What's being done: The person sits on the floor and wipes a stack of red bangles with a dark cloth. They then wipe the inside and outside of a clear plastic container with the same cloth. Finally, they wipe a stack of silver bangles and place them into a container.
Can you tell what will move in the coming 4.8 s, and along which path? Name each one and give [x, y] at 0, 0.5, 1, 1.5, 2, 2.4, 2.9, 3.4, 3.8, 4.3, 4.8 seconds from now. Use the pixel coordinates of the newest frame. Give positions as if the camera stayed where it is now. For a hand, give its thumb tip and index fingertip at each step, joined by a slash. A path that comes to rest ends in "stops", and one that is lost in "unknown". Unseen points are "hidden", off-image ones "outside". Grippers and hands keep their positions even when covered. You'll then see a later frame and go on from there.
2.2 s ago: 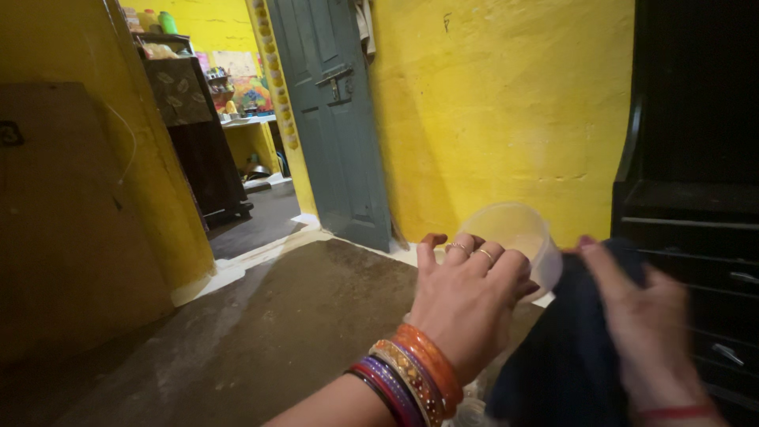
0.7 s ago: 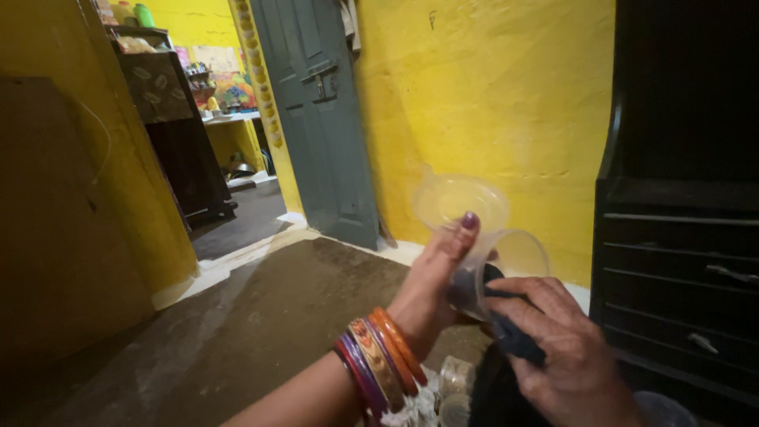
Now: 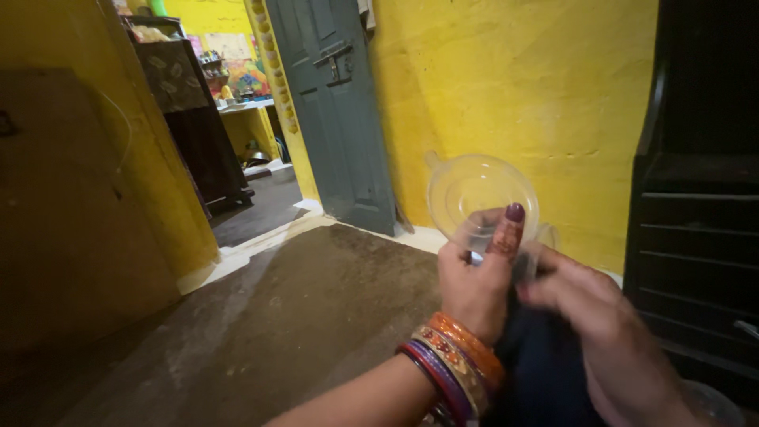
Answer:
clear plastic container with hinged lid: [510, 247] [498, 270] [508, 270] [501, 279] [516, 313] [506, 291] [528, 318] [516, 321] [516, 319] [521, 337] [511, 325]
dark navy cloth: [543, 362] [558, 291] [544, 376] [535, 363] [617, 347] [563, 375] [584, 336] [574, 356] [563, 357] [574, 364] [552, 357]
left hand: [514, 215]/[521, 219] [499, 213]/[522, 241] [516, 205]/[517, 235] [514, 226]/[498, 235] [495, 221]/[469, 182] [484, 187]/[508, 193] [464, 197]/[522, 201] [457, 204]/[516, 209] [468, 204]/[525, 211] [517, 222]/[545, 218] [484, 202]/[533, 213]
right hand: [538, 284]/[513, 259] [577, 336]/[526, 293] [556, 356]/[509, 304] [520, 346]/[506, 308] [577, 324]/[557, 269] [525, 265]/[508, 244] [532, 247]/[523, 224] [539, 305]/[521, 277] [510, 308]/[498, 268] [534, 268]/[535, 244] [520, 281]/[518, 253]

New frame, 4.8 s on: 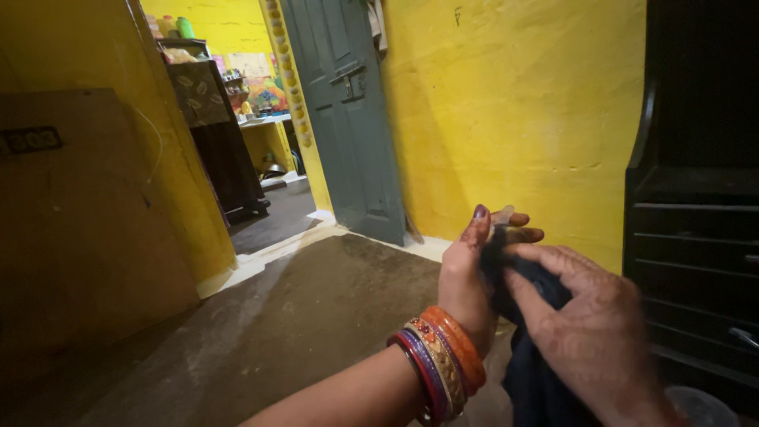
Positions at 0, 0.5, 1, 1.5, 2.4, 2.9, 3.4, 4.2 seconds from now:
clear plastic container with hinged lid: [498, 320] [505, 323] [486, 316] [553, 331] [509, 312] [502, 274] [488, 259] [479, 264]
dark navy cloth: [536, 350] [573, 340] [562, 360] [670, 371] [629, 359] [536, 394] [568, 392] [606, 347]
left hand: [472, 207]/[520, 218] [460, 206]/[494, 211] [429, 209]/[435, 210] [504, 265]/[508, 273] [492, 245]/[506, 282] [472, 210]/[520, 230] [490, 225]/[528, 255] [443, 217]/[495, 237]
right hand: [507, 280]/[506, 255] [564, 301]/[556, 284] [536, 374]/[531, 356] [613, 319]/[606, 317] [568, 287]/[552, 270] [514, 278]/[502, 234] [532, 243]/[520, 231] [529, 282]/[507, 262]

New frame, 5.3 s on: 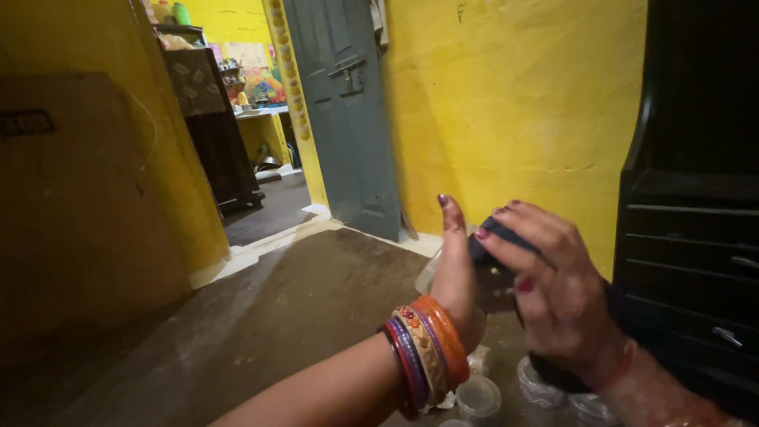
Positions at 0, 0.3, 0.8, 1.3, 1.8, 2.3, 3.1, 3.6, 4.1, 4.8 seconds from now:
clear plastic container with hinged lid: [489, 273] [513, 261] [506, 245] [507, 275] [537, 278] [489, 264] [477, 383] outside outside outside
dark navy cloth: [581, 332] [539, 342] [514, 319] [565, 358] [601, 379] outside outside outside outside outside
left hand: [437, 202]/[513, 221] [470, 202]/[506, 247] [453, 197]/[517, 228] [462, 202]/[522, 257] [551, 358]/[589, 320] [540, 298]/[519, 294] [501, 397]/[512, 385] [525, 415]/[501, 406] [517, 411]/[492, 389] outside
right hand: [533, 264]/[498, 229] [568, 208]/[533, 213] [559, 276]/[560, 222] [576, 235]/[519, 229] [532, 249]/[506, 258] [551, 339]/[538, 343] outside outside outside outside

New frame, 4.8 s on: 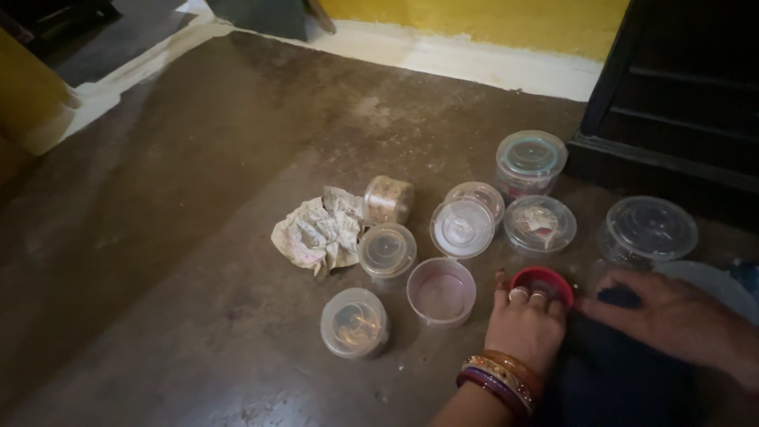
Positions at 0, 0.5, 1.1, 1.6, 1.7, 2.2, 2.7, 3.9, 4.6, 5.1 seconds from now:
dark navy cloth: [617, 368] [641, 308] [667, 346] [696, 393] [692, 417] [660, 334] [610, 289] [584, 303] [547, 359] [547, 359]
stack of red bangles: [541, 291] [589, 245] [628, 239] [657, 242] [651, 229] [607, 226] [524, 258] [441, 301] [457, 309] [457, 301]
left hand: [551, 321]/[552, 308] [624, 274]/[577, 252] [664, 239]/[631, 226] [723, 250]/[668, 215] [720, 228]/[670, 212] [650, 214]/[600, 201] [576, 264]/[519, 221] [520, 348]/[507, 296] [490, 305]/[439, 238] [482, 320]/[454, 267]
right hand: [598, 321]/[596, 305] [657, 213]/[653, 206] [701, 221]/[677, 221] [739, 221]/[670, 228] [755, 225]/[675, 232] [682, 229]/[635, 240] [571, 256]/[554, 256] [557, 275]/[541, 272] [564, 236]/[546, 233] [519, 242]/[508, 243]

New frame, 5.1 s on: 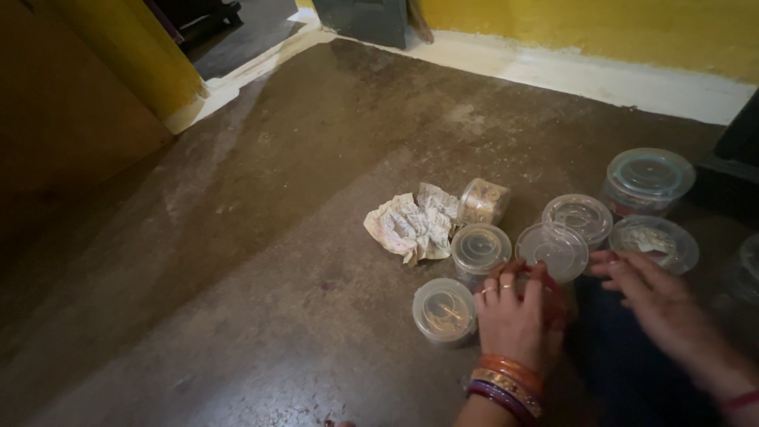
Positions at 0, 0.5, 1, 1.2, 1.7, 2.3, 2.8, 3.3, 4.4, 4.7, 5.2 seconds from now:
clear plastic container with hinged lid: [540, 302] [540, 302] [540, 302] [534, 321] [537, 315] [541, 319] [536, 315] [551, 300] [575, 254] stops
stack of red bangles: [543, 297] [538, 307] [576, 254] stops
left hand: [562, 323]/[541, 269] [578, 344]/[558, 295] [548, 238]/[528, 219] [545, 234]/[534, 220] [536, 223]/[535, 212] [509, 342]/[529, 308] [509, 328]/[525, 312] [528, 322]/[543, 297] [547, 256]/[523, 220] [548, 295]/[526, 231] [648, 205]/[624, 169]
right hand: [611, 257]/[598, 259] [611, 254]/[593, 263] [606, 265]/[600, 267] [601, 265]/[588, 266] [629, 233]/[590, 249] [582, 278]/[560, 272] [553, 307]/[541, 294] [570, 292]/[564, 274] [662, 269]/[663, 247] [658, 262]/[659, 247] [661, 278]/[665, 257]

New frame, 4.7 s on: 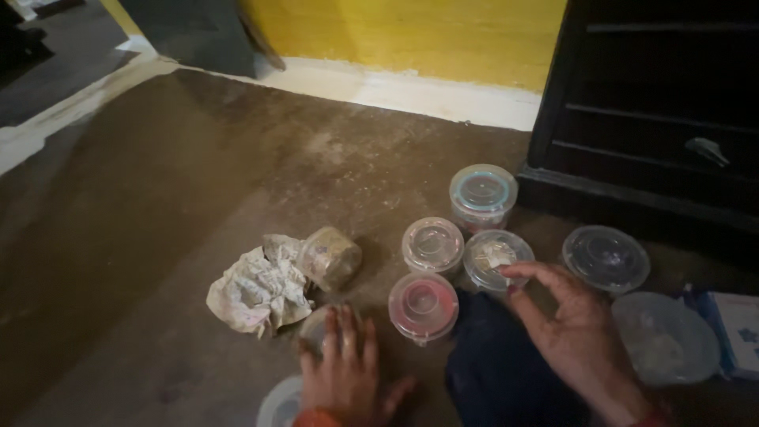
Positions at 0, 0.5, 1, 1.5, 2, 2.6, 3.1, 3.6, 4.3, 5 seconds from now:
crumpled newspaper: [260, 287] [260, 287] [260, 287] [260, 287] [260, 287] [260, 287] [260, 287] [261, 279] [259, 224] [390, 130]
stack of gold bangles: [328, 257] [328, 257] [328, 257] [328, 257] [328, 257] [328, 257] [328, 257] [328, 257] [328, 257] [358, 252]
clear container of silvery pink bangles: [433, 247] [433, 247] [433, 247] [433, 247] [444, 249] [488, 164] [485, 157] stops
small clear lidded container: [332, 336] hidden hidden hidden hidden hidden hidden [421, 420] stops
clear lidded container with paper inside: [498, 261] [498, 261] [498, 261] [503, 274] [532, 292] [537, 282] [529, 273] [535, 268] [538, 268] [548, 265]
left hand: [413, 356]/[377, 286] [480, 240]/[454, 201] [509, 227]/[454, 165] [440, 377]/[440, 357] [451, 269]/[441, 230] [504, 194]/[486, 133] [402, 238]/[364, 182] [358, 306]/[302, 240] [245, 234]/[250, 238] [364, 297]/[385, 227]
right hand: [503, 293]/[501, 274] [510, 306]/[509, 281] [512, 330]/[521, 277] [512, 318]/[516, 286] [522, 341]/[540, 290] [535, 336]/[547, 290] [513, 312]/[528, 270] [499, 305]/[505, 269] [498, 307]/[501, 275] [499, 301]/[500, 276]

